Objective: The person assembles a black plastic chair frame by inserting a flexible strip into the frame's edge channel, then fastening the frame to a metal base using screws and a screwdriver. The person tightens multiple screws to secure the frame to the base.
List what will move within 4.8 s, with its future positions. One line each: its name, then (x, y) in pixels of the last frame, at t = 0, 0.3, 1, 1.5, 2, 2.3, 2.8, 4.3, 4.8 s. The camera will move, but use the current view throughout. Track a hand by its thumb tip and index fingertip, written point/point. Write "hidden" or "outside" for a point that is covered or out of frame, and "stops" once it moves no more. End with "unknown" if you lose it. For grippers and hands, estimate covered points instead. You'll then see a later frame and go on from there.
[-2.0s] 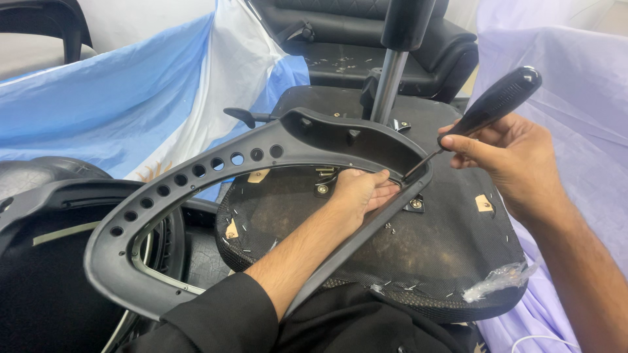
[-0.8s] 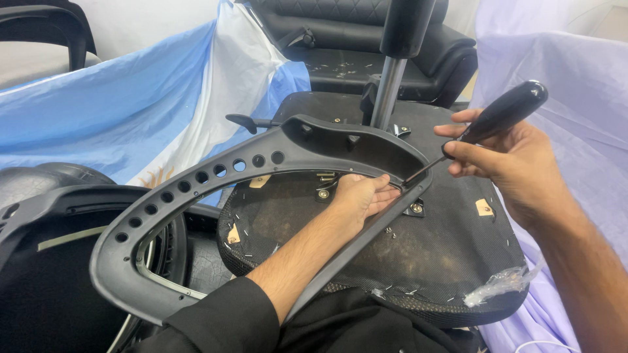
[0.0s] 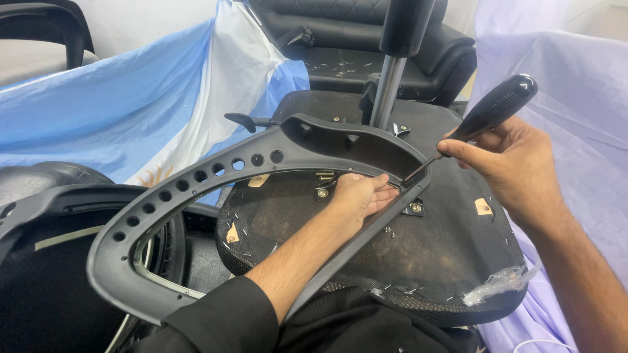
black-handled screwdriver: (470, 127) (469, 128) (467, 130) (465, 128) (467, 129) (469, 131) (465, 128) (459, 136) (460, 133)
right hand: (448, 147)/(455, 138) (455, 154)/(450, 134) (442, 153)/(453, 142) (458, 149)/(452, 130) (449, 151)/(452, 142) (451, 150)/(452, 130) (454, 149)/(449, 131) (442, 155)/(443, 147) (439, 155)/(446, 151)

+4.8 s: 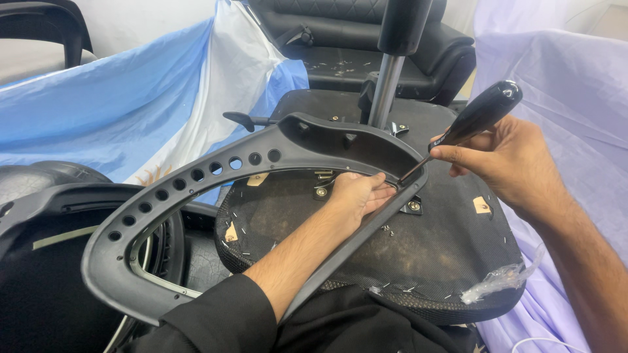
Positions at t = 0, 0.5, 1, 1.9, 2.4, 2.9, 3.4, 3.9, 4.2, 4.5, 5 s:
black plastic chair frame with a row of holes: (289, 156) (290, 156) (288, 156) (289, 155) (293, 153) (296, 151) (333, 145) (386, 119) (413, 106) (415, 115) (421, 125)
black-handled screwdriver: (460, 131) (461, 130) (460, 129) (520, 87) (441, 167) (440, 184) stops
left hand: (379, 175)/(379, 182) (380, 174)/(380, 183) (378, 174)/(378, 182) (380, 173)/(380, 181) (383, 174)/(385, 183) (389, 175)/(389, 184) (396, 190)/(399, 193) (376, 128)/(373, 140) (402, 113)/(396, 126) (404, 123)/(389, 126) (405, 129)/(396, 134)
right hand: (439, 154)/(446, 150) (453, 153)/(446, 134) (449, 150)/(445, 136) (510, 99)/(505, 89) (433, 171)/(445, 176) (418, 136)/(417, 137) (418, 161)/(419, 168) (474, 170)/(473, 179) (495, 167)/(492, 163) (495, 180)/(491, 175) (482, 139)/(502, 106)

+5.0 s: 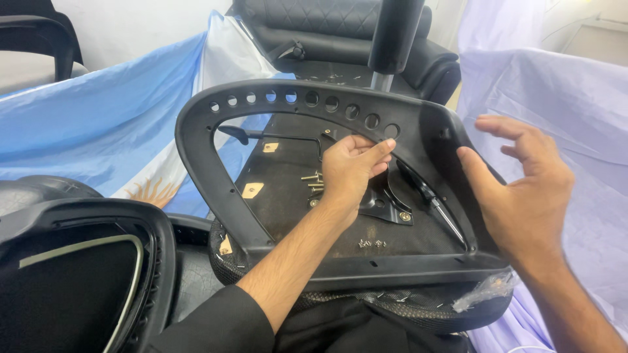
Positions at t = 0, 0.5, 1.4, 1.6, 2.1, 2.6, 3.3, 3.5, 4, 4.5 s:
black plastic chair frame with a row of holes: (406, 137) (408, 140) (409, 156) (409, 157) (408, 157) (402, 155) (407, 155) (406, 155) (405, 154) (404, 145)
small metal screw: hidden hidden hidden hidden hidden hidden hidden hidden (371, 240) (381, 163)
left hand: (391, 141)/(383, 146) (365, 126)/(365, 139) (370, 142)/(366, 152) (375, 148)/(372, 157) (374, 151)/(370, 160) (364, 143)/(360, 155) (370, 146)/(368, 159) stops
right hand: (462, 152)/(480, 121) (391, 154)/(381, 158) (398, 163)/(391, 171) (392, 164)/(388, 173) (389, 163)/(384, 173) (421, 162)/(410, 159) (384, 226)/(387, 221) (367, 246)/(368, 234) (367, 232)/(367, 229) (391, 166)/(393, 160)

